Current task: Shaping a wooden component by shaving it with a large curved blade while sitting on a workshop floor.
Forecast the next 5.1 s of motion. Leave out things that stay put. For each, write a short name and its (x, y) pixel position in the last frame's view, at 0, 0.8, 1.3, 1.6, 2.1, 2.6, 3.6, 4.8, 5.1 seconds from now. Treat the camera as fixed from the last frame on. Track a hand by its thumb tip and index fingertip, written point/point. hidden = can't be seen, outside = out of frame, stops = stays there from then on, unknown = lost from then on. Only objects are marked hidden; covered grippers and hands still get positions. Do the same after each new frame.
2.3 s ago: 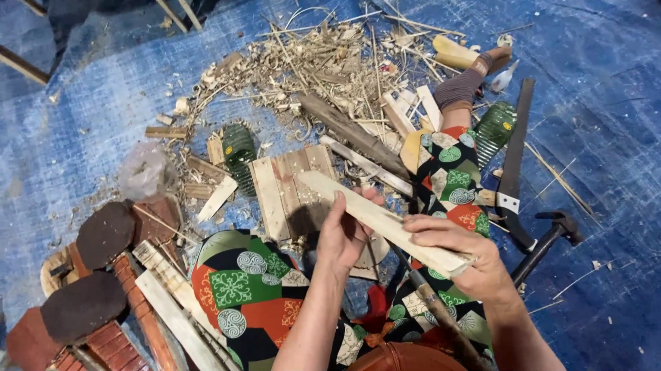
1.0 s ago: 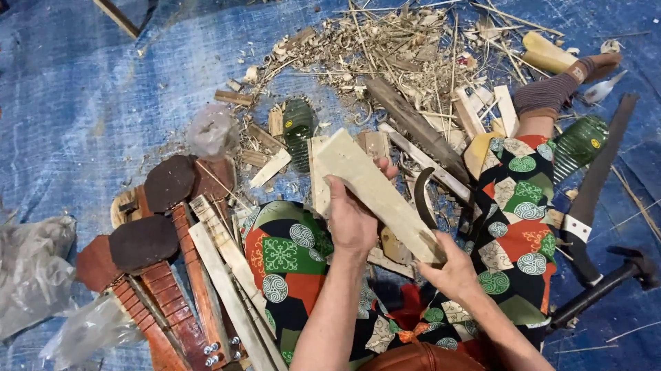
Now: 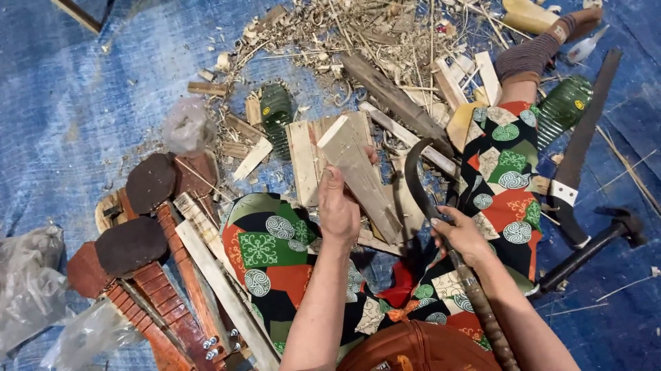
tapered pale wooden plank: (359, 177) (341, 172) (340, 175) (337, 174) (340, 176) (345, 176) (366, 153) (382, 160) (385, 160)
large curved blade with wooden handle: (450, 247) (452, 254) (434, 245) (452, 264) (440, 256) (456, 247) (464, 247) (462, 238) (449, 229)
pale oval wooden plate: (407, 206) (407, 206) (407, 206) (411, 226) (408, 236) stops
left hand: (324, 168)/(357, 147) (316, 174)/(322, 145) (323, 179)/(325, 153) (322, 176)/(323, 153) (324, 175)/(323, 154) (330, 172)/(333, 153) (387, 143)/(372, 133) (395, 151)/(385, 131) (391, 162)/(376, 135)
right hand: (434, 221)/(439, 207) (435, 217)/(435, 217) (416, 207)/(418, 215) (439, 237)/(440, 250) (416, 215)/(422, 220) (434, 207)/(436, 211) (448, 208)/(445, 211) (454, 197)/(436, 197) (445, 205)/(418, 196)

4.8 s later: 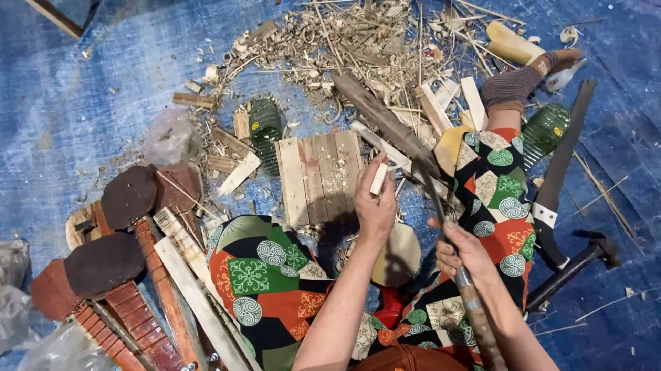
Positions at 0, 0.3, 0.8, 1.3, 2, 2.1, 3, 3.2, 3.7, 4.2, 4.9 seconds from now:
large curved blade with wooden handle: (455, 263) (453, 263) (430, 253) (422, 247) (418, 245) (418, 245) (421, 247) (422, 250) (423, 256) stops
left hand: (391, 174)/(382, 154) (388, 185)/(374, 157) (401, 184)/(369, 149) (401, 196)/(371, 156) (399, 188)/(364, 154) (401, 188)/(363, 154) (413, 195)/(378, 156) (398, 200)/(385, 159) (392, 206)/(384, 165) (390, 205)/(381, 165) (392, 205)/(382, 170)
right hand: (447, 221)/(429, 220) (449, 238)/(419, 225) (396, 219)/(394, 187) (395, 215)/(385, 192) (388, 213)/(386, 204) (388, 213)/(384, 203) (391, 215)/(392, 211) (392, 217)/(389, 206) (391, 223)/(386, 209) (389, 225)/(385, 188) (389, 228)/(386, 191)

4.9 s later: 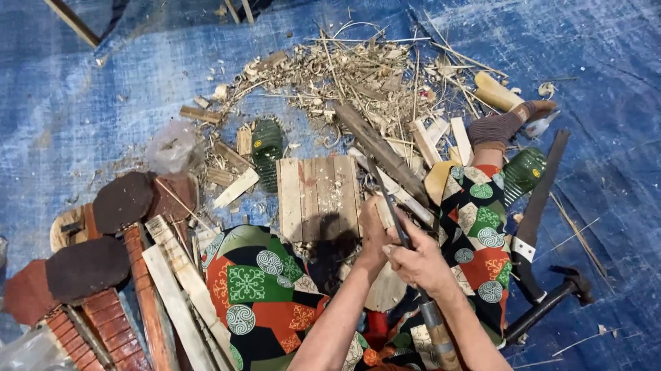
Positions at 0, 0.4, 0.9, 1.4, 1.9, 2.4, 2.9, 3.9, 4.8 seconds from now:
tapered pale wooden plank: (385, 214) (387, 214) (391, 214) (395, 212) (397, 215) (397, 215) (396, 219) stops
large curved blade with wooden handle: (417, 280) (420, 281) (424, 283) (429, 284) (429, 287) (430, 284) (431, 285) (434, 288) (438, 292)
left hand: (392, 230)/(383, 197) (398, 231)/(385, 197) (410, 224)/(388, 196) (416, 221)/(391, 194) (409, 235)/(399, 200) (407, 233)/(400, 198) (402, 230)/(396, 204) (400, 230)/(390, 206) (396, 227)/(387, 205)
right hand: (389, 252)/(388, 216) (391, 252)/(389, 223) (393, 254)/(390, 229) (396, 252)/(398, 232) (397, 252)/(395, 226) (399, 250)/(401, 236) (399, 254)/(400, 247) (405, 255)/(402, 223) (413, 263)/(411, 220)

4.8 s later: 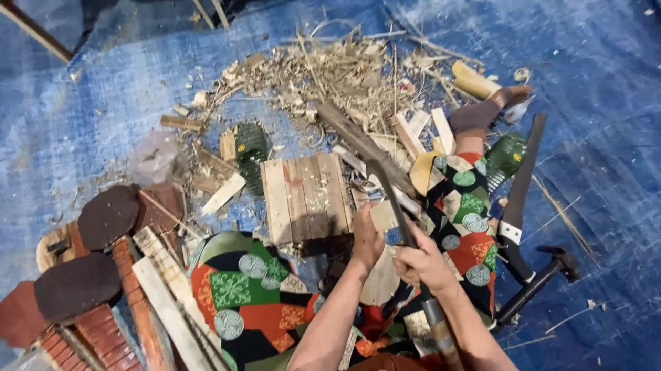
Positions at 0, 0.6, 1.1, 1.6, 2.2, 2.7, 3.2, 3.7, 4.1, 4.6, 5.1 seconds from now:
tapered pale wooden plank: (383, 215) (382, 221) (388, 220) (388, 214) (378, 216) (386, 216) (407, 211) (417, 213) (420, 209) (417, 211) (396, 214)
large curved blade with wooden handle: (422, 280) (422, 284) (430, 283) (427, 284) (419, 284) (431, 283) (455, 278) (465, 283) (468, 272) (464, 278) (439, 278)
pale oval wooden plate: (380, 279) (380, 279) (380, 279) (380, 279) (380, 279) (380, 279) (380, 279) (380, 279) (380, 279) (380, 279) (388, 262)
short narrow wooden block: (352, 202) (352, 202) (352, 202) (352, 202) (352, 202) (352, 202) (355, 212) (356, 215) (360, 215) (371, 216) (369, 216)
left hand: (380, 221)/(370, 200) (382, 222)/(373, 201) (385, 230)/(372, 204) (363, 235)/(361, 213) (298, 211)/(293, 182) (301, 208)/(297, 180) (369, 251)/(361, 258) (361, 245)/(358, 247) (365, 248)/(369, 250) (365, 252)/(368, 242) (376, 248)/(361, 237)
right hand: (396, 254)/(391, 213) (395, 257)/(391, 219) (399, 250)/(398, 249) (396, 251)/(393, 210) (388, 253)/(383, 214) (402, 250)/(394, 219) (429, 242)/(429, 248) (436, 258)/(441, 250) (443, 258)/(442, 240) (438, 259)/(442, 253) (405, 243)/(413, 249)

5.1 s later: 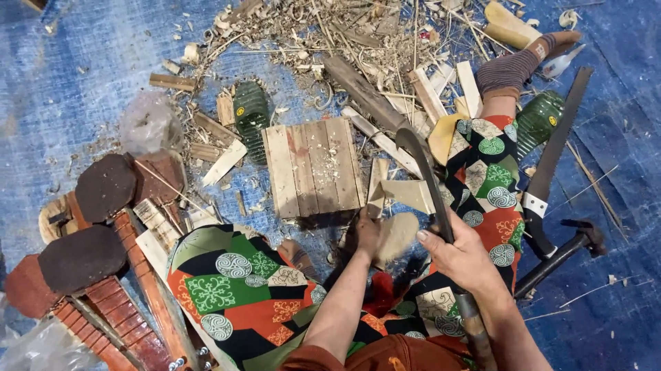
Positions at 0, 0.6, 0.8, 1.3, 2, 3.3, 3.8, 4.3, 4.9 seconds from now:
tapered pale wooden plank: (409, 194) (406, 192) (407, 192) (409, 189) (402, 184) (415, 162) (411, 178) (422, 170) (416, 175)
large curved blade with wooden handle: (455, 270) (451, 266) (456, 268) (457, 265) (449, 259) (457, 230) (455, 246) (460, 238) (458, 245)
pale oval wooden plate: (397, 238) (402, 252) (402, 252) (402, 252) (400, 240) (407, 244) stops
left hand: (384, 216)/(369, 204) (383, 220)/(366, 210) (382, 220)/(364, 208) (386, 221)/(363, 220) (414, 271)/(400, 256) unknown
right hand: (419, 228)/(427, 236) (415, 227)/(425, 230) (419, 228)/(431, 233) (422, 217)/(429, 216) (415, 214)/(428, 221) (422, 202)/(419, 184) (418, 218)/(415, 192) (425, 207)/(422, 185) (423, 209)/(418, 189)

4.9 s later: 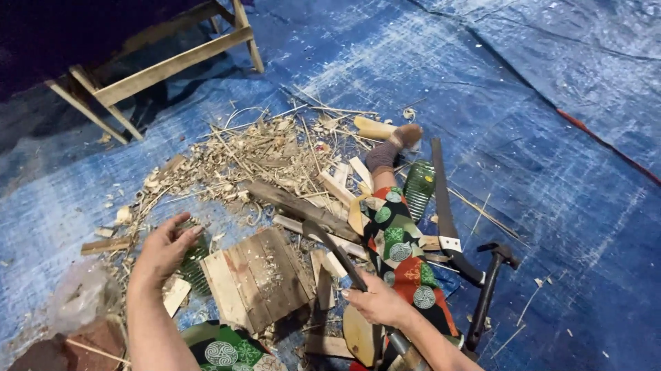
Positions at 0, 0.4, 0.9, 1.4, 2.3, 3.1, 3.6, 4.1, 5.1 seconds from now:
tapered pale wooden plank: (334, 266) (328, 271) (328, 277) (303, 341) (331, 357) (333, 297) (303, 262) (303, 271) (304, 273)
large curved blade with wooden handle: (380, 312) (374, 315) (376, 322) (383, 318) (365, 329) (380, 322) (389, 318) (377, 319) (360, 323)
left hand: (197, 231)/(190, 215) (204, 234)/(194, 217) (202, 239)/(193, 226) (249, 256)/(244, 235) (265, 249)/(261, 223) (334, 311)/(334, 273) (312, 279)/(295, 247) (313, 284)/(296, 258) (304, 279)/(289, 269)
right hand: (347, 293)/(340, 277) (342, 297)/(334, 276) (348, 300)/(339, 276) (354, 288)/(342, 268) (340, 356)/(315, 340) (334, 323)/(333, 284) (362, 288)/(358, 280) (348, 284)/(336, 275) (323, 304)/(309, 268)

